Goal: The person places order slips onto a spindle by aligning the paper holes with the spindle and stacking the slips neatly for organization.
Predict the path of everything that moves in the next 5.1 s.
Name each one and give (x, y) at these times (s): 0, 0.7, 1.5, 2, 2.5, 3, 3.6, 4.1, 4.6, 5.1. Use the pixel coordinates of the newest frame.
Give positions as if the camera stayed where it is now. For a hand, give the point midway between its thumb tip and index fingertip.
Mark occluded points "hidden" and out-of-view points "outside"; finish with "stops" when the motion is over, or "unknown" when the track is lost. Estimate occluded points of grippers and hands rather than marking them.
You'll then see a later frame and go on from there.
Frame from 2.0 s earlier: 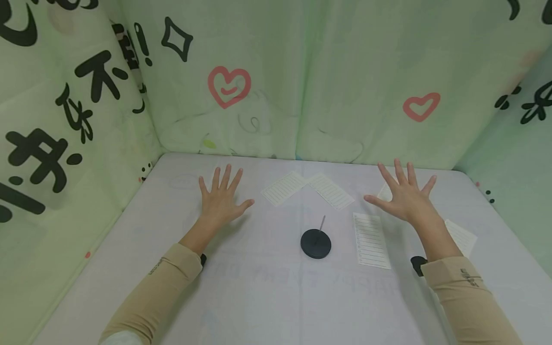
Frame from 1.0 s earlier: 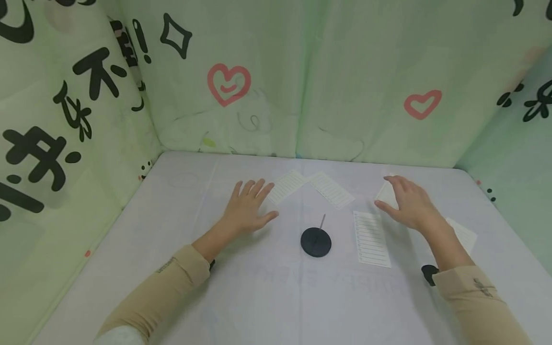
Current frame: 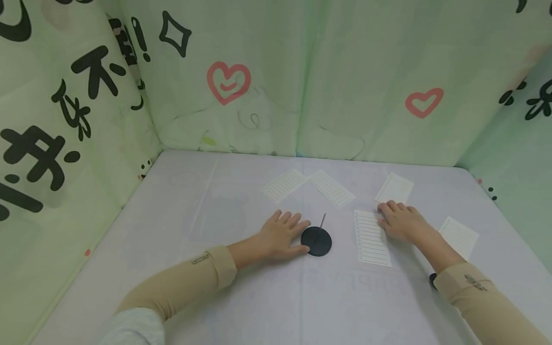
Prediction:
white lined order slip: (372, 239) (372, 239) (371, 236) (368, 234) (369, 229) (370, 218) (359, 217) (344, 224) (340, 229) (344, 226)
right hand: (383, 213) (383, 216) (389, 214) (388, 211) (392, 208) (394, 197) (382, 192) (362, 194) (354, 198) (361, 206)

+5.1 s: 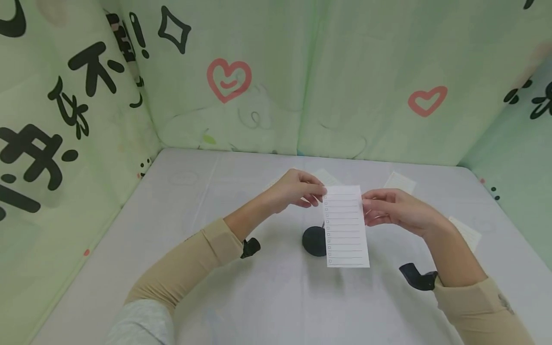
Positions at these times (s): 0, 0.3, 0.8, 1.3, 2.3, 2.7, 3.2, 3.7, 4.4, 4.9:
white lined order slip: (346, 226) (348, 223) (355, 231) (355, 238) (354, 240) (351, 243) (346, 254) (343, 258) stops
left hand: (332, 193) (332, 191) (331, 202) (329, 211) (331, 214) (326, 220) (321, 233) stops
right hand: (363, 206) (366, 227) (377, 242) (378, 247) (374, 248) (372, 252) (369, 260) (365, 264) (364, 266) (373, 240)

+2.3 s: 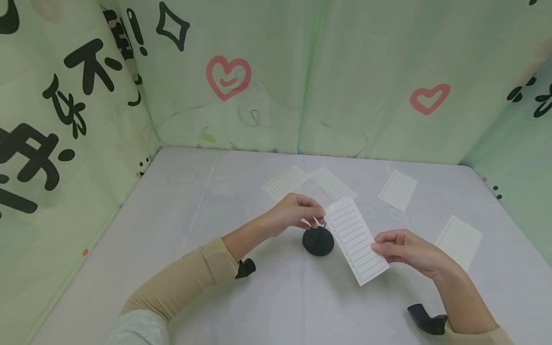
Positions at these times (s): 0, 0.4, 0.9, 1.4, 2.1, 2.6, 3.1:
white lined order slip: (355, 241) (352, 244) (347, 254) (344, 258) stops
left hand: (332, 214) (327, 220) (322, 232) stops
right hand: (376, 249) (373, 252) (371, 260) (367, 264) (365, 266) (374, 239) (408, 216)

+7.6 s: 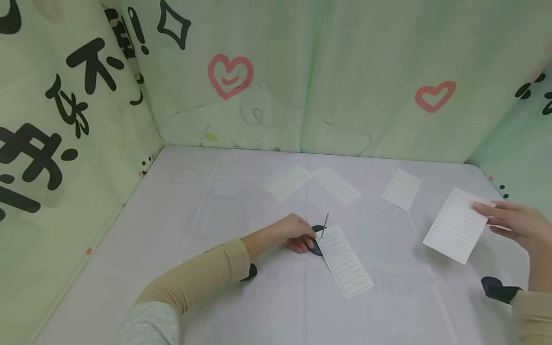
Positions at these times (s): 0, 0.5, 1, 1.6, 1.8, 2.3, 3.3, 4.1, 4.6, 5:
white lined order slip: hidden hidden (392, 224) (357, 245) (352, 247) (352, 248) (358, 239) stops
left hand: (322, 236) (322, 236) (317, 226) (324, 200) (328, 207) (328, 212) (329, 213) (335, 211) stops

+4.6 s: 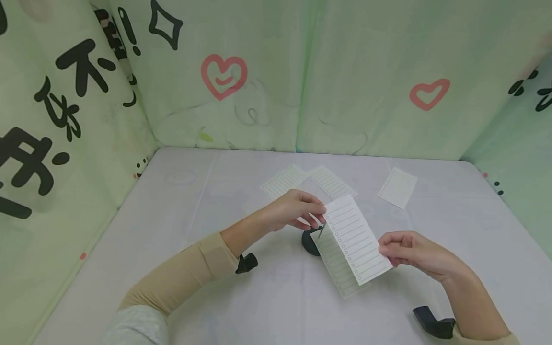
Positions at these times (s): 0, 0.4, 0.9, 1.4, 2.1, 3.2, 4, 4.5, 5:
white lined order slip: (356, 240) (354, 241) (351, 241) (350, 242) (345, 255) (341, 260) stops
left hand: (332, 213) (332, 214) (331, 214) (331, 214) (322, 232) (320, 236) stops
right hand: (384, 251) (382, 252) (377, 252) (373, 253) (372, 264) (366, 270) (388, 217) (411, 178) (415, 178)

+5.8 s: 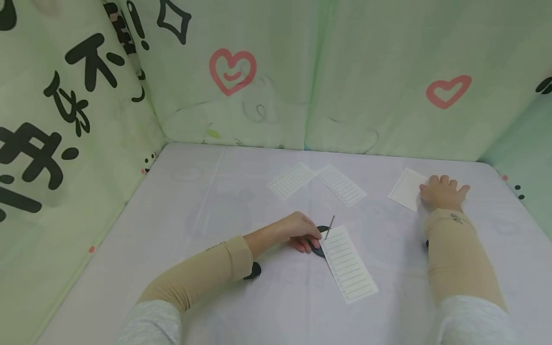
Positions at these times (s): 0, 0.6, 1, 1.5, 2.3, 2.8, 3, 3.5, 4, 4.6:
white lined order slip: (348, 264) (347, 263) (348, 262) (349, 263) (349, 265) (349, 267) (349, 267) (348, 280) stops
white lined order slip: (408, 189) (408, 189) (407, 189) (408, 188) (408, 175) (408, 166) (408, 161) (376, 181) (351, 216) (348, 227)
left hand: (327, 237) (327, 237) (327, 237) (327, 237) (327, 237) (327, 237) (327, 237) (321, 211) (329, 178) (329, 193)

